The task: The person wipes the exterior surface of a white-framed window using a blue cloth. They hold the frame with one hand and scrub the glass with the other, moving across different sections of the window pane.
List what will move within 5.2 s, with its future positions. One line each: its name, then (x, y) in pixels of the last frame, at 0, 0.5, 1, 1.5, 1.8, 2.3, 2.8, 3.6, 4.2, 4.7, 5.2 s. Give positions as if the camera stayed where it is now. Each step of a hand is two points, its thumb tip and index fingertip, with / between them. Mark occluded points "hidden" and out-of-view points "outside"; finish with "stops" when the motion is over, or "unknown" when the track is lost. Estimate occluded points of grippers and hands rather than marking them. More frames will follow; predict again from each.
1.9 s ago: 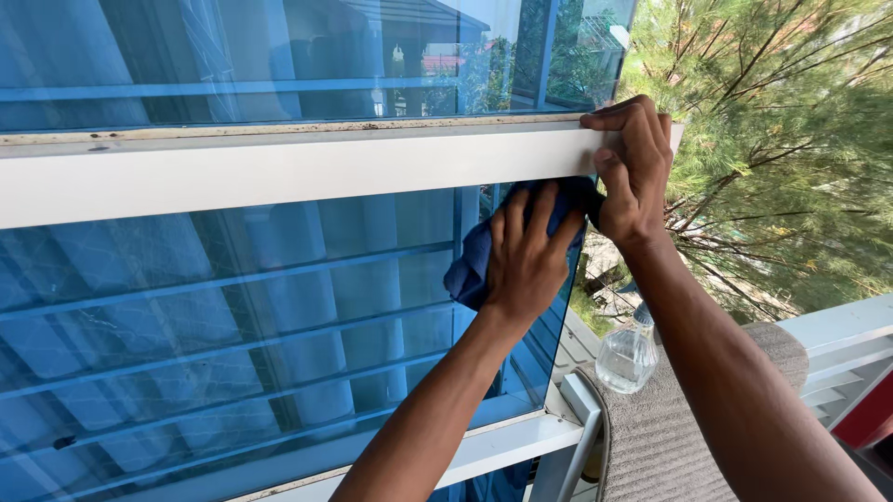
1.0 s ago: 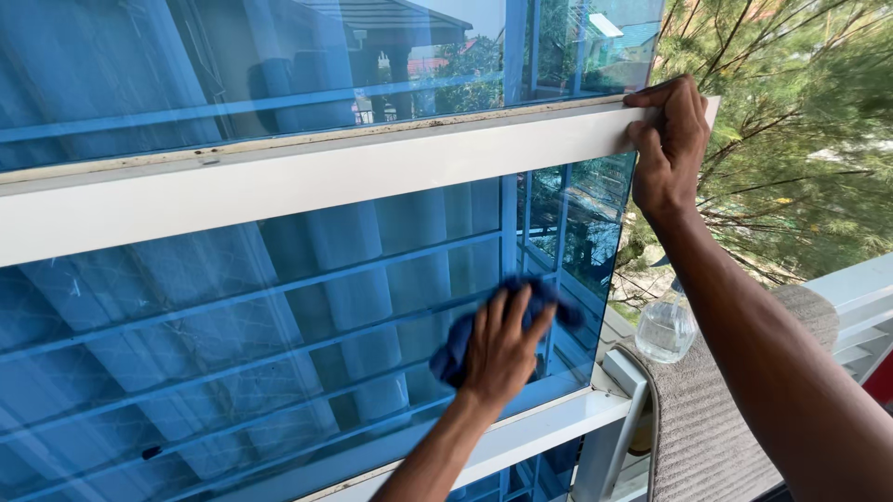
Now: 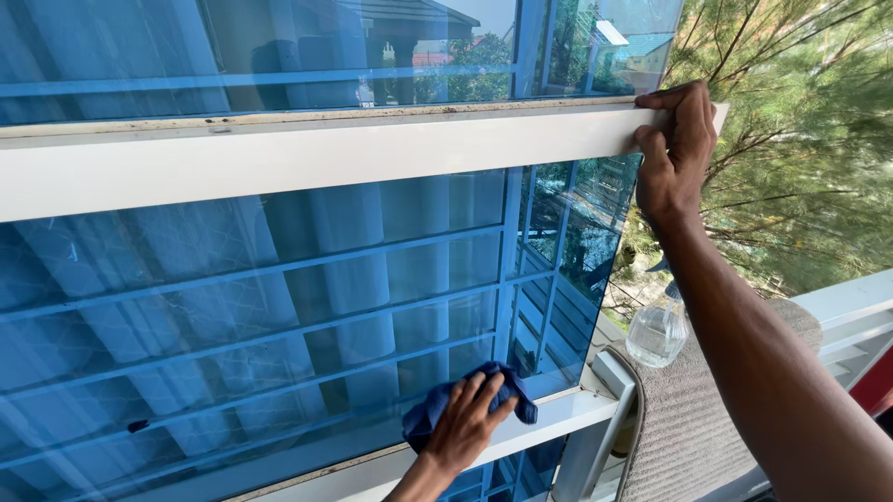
blue cloth: (465, 403) (437, 230) (452, 406) (443, 255) (452, 258) (429, 403) (441, 231) (393, 315) (385, 350) (347, 337) (356, 334)
left hand: (487, 408)/(514, 396) (474, 236)/(493, 192) (476, 416)/(499, 403) (473, 260)/(505, 226) (481, 264)/(512, 234) (453, 410)/(480, 399) (478, 243)/(506, 200) (417, 330)/(453, 302) (411, 363)/(441, 338) (376, 342)/(389, 303) (400, 350)/(407, 311)
right hand: (647, 141)/(657, 119) (650, 140)/(656, 121) (649, 141)/(657, 121) (653, 141)/(661, 118) (650, 143)/(658, 121) (648, 139)/(653, 124) (648, 140)/(653, 126) (650, 147)/(652, 131) (644, 149)/(644, 133) (641, 155)/(642, 139) (626, 159)/(653, 131)

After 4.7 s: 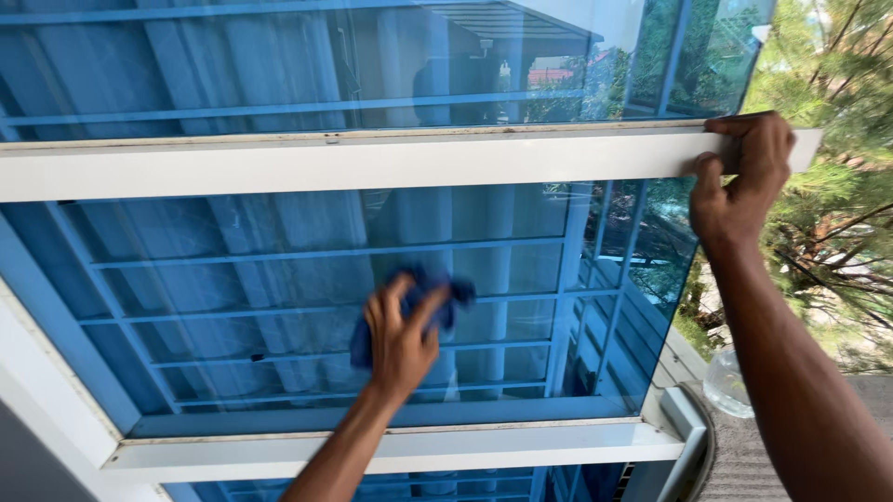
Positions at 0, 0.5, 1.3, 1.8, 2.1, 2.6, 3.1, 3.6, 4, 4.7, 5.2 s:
blue cloth: (406, 315) (413, 313) (393, 262) (396, 293) (387, 395) (379, 240) (338, 399) (255, 281) (262, 375) (196, 403) (84, 239)
left hand: (431, 325)/(443, 291) (449, 334)/(458, 300) (375, 293)/(353, 248) (121, 255)/(70, 214) (75, 296)/(13, 248) (54, 287)/(24, 246) (45, 294)/(13, 264) (7, 296)/outside (14, 296)/outside outside outside
right hand: (718, 172)/(721, 156) (688, 175)/(716, 148) (394, 338)/(389, 307) (405, 323)/(369, 301) (393, 425)/(361, 420) (362, 262)/(354, 210) (345, 437)/(301, 426) (245, 315)/(211, 293) (269, 407)/(222, 403) (217, 430)/(177, 429) (90, 268)/(32, 254)

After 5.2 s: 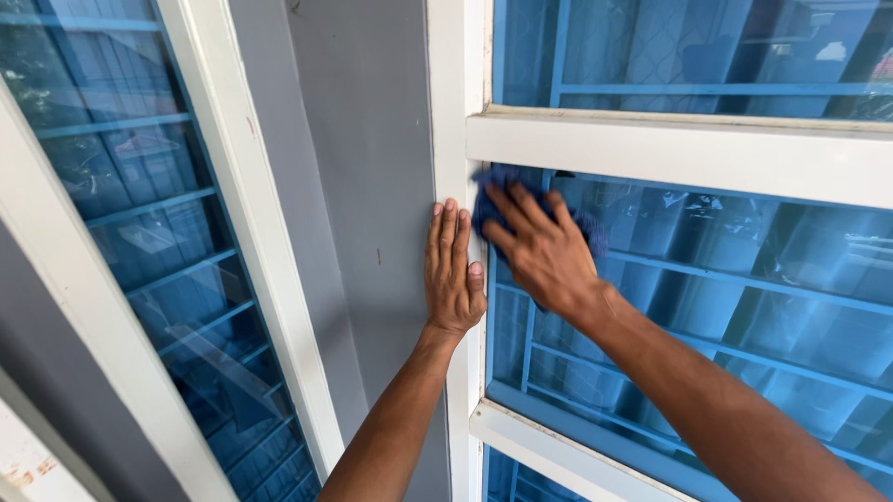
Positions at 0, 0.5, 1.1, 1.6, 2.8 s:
blue cloth: (530, 223) (635, 282) (525, 249) (605, 237) (542, 355)
left hand: (474, 263)/(465, 211) (469, 255)/(462, 211) (462, 253)/(459, 210) (457, 250)/(454, 208) (485, 249)/(461, 207)
right hand: (523, 250)/(492, 226) (595, 304)/(585, 261) (519, 282)/(492, 256) (558, 259)/(557, 213) (539, 378)/(506, 353)

